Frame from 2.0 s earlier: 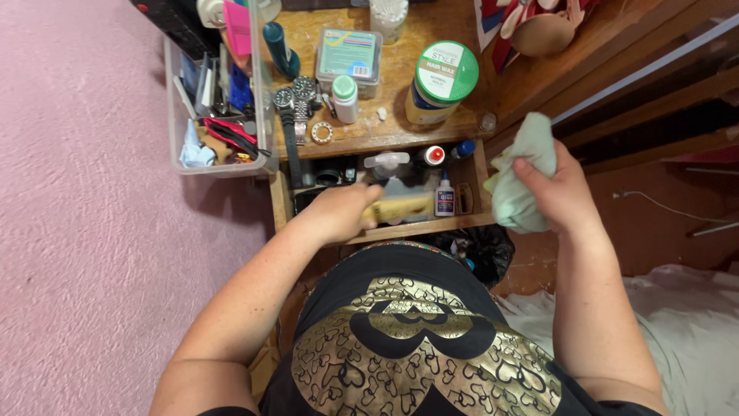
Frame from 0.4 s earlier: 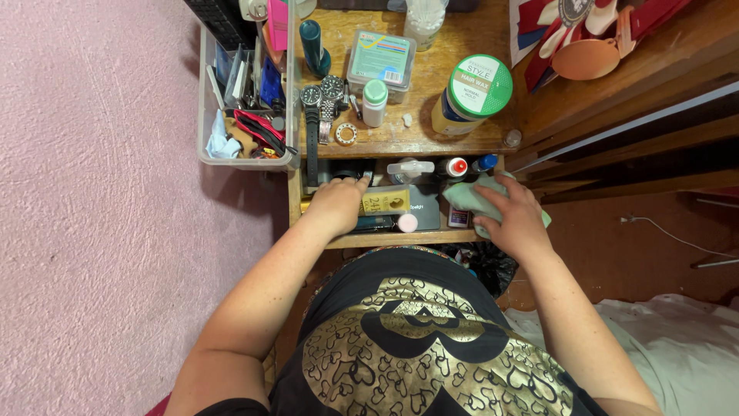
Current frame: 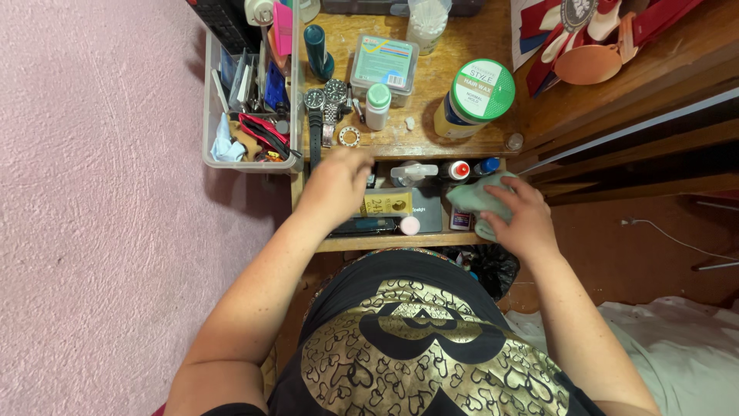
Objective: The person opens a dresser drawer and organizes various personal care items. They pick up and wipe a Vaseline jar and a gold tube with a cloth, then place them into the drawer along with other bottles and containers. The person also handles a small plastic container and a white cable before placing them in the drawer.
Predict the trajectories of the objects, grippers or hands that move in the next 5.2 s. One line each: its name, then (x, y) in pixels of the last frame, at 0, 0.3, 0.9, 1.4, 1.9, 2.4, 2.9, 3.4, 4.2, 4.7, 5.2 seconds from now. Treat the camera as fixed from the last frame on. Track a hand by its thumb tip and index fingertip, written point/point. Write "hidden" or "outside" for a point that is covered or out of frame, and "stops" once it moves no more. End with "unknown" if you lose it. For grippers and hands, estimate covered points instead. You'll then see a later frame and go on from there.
light green cloth: (483, 201) (520, 208) stops
small white bottle with mint cap: (378, 106) (378, 106) (376, 119) (404, 223) (433, 203) (426, 195) stops
hair wax jar with green lid: (476, 99) (476, 99) (468, 98) (473, 215) (460, 211) (458, 211) (464, 207) stops
clear square box with teal label: (383, 67) (383, 67) (383, 67) (383, 67) (383, 67) (383, 67) (383, 67) (389, 64) (359, 228) (363, 219) (407, 230)
clear cotton swab tub: (427, 24) (427, 24) (427, 24) (427, 24) (427, 24) (427, 24) (427, 24) (427, 24) (427, 24) (427, 24) (439, 3)
left hand: (365, 172)/(368, 160) (384, 124)/(360, 77) (384, 134)/(372, 96) (403, 239)/(410, 206) (429, 216)/(441, 191) (420, 218)/(431, 188) (410, 109)/(374, 56) (407, 99)/(380, 35) (376, 246)/(354, 200) (383, 214)/(357, 176) (408, 129)/(394, 93)
right hand: (486, 213)/(488, 188) (489, 163)/(499, 141) (446, 121)/(482, 53) (456, 235)/(489, 183) (445, 232)/(468, 187) (440, 245)/(466, 189) (470, 159)/(476, 143) (410, 132)/(413, 125) (411, 126)/(407, 119) (434, 93)/(433, 94) (421, 37)/(447, 2)

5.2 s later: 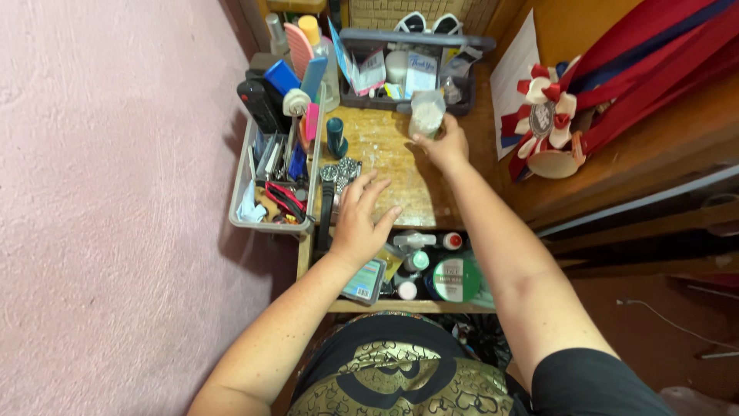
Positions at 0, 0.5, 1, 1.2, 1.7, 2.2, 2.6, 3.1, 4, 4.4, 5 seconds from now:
clear cotton swab tub: (426, 117) (427, 195) (424, 232) (416, 237) (400, 257) (444, 282) (442, 290) (404, 262) (331, 254) (334, 219) (334, 219)
open gray plastic toolbox: (406, 76) (406, 76) (406, 76) (406, 76) (406, 76) (406, 76) (406, 76) (406, 76) (406, 76) (406, 76) (417, 103)
left hand: (397, 211)/(387, 182) (413, 192)/(411, 149) (393, 196)/(415, 174) (385, 200)/(410, 182) (413, 252)/(402, 214) (454, 307)/(452, 261) (455, 312)/(455, 266) (413, 291)/(435, 241) (345, 273)/(330, 245) (341, 269)/(332, 250) (360, 256)/(354, 239)
right hand: (415, 135)/(437, 111) (418, 221)/(434, 196) (425, 255)/(443, 191) (419, 261)/(433, 201) (429, 269)/(431, 222) (505, 251)/(502, 252) (508, 291)/(511, 276) (521, 312)/(521, 297) (461, 207)/(461, 193) (432, 135)/(452, 99) (450, 135)/(455, 133)

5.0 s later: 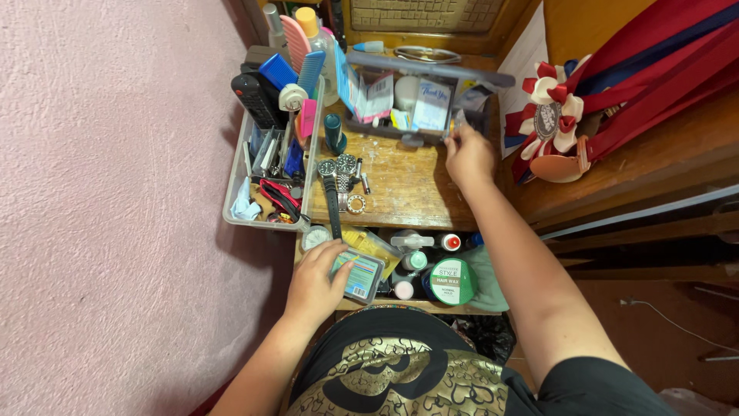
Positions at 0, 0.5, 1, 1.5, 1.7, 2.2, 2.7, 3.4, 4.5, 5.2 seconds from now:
open gray plastic toolbox: (416, 104) (423, 138) (425, 126) stops
white-framed sunglasses: (427, 54) (427, 54) (427, 54) (427, 54) (427, 54) (427, 54) (427, 54) outside (469, 161) (473, 226)
small bottle with blue cap: (369, 47) (369, 47) (369, 47) (369, 47) (369, 47) (369, 47) hidden hidden (506, 156) (471, 264)
left hand: (350, 264)/(345, 246) (370, 253)/(367, 234) (400, 171)/(396, 147) outside outside outside outside outside (445, 206)/(450, 195) (462, 255)/(469, 247)
right hand: (448, 139)/(454, 137) (455, 181)/(460, 178) (432, 53)/(440, 22) outside outside (412, 12)/outside (389, 21)/(383, 1) (444, 3)/outside (482, 150)/(497, 132) (459, 259)/(469, 235)

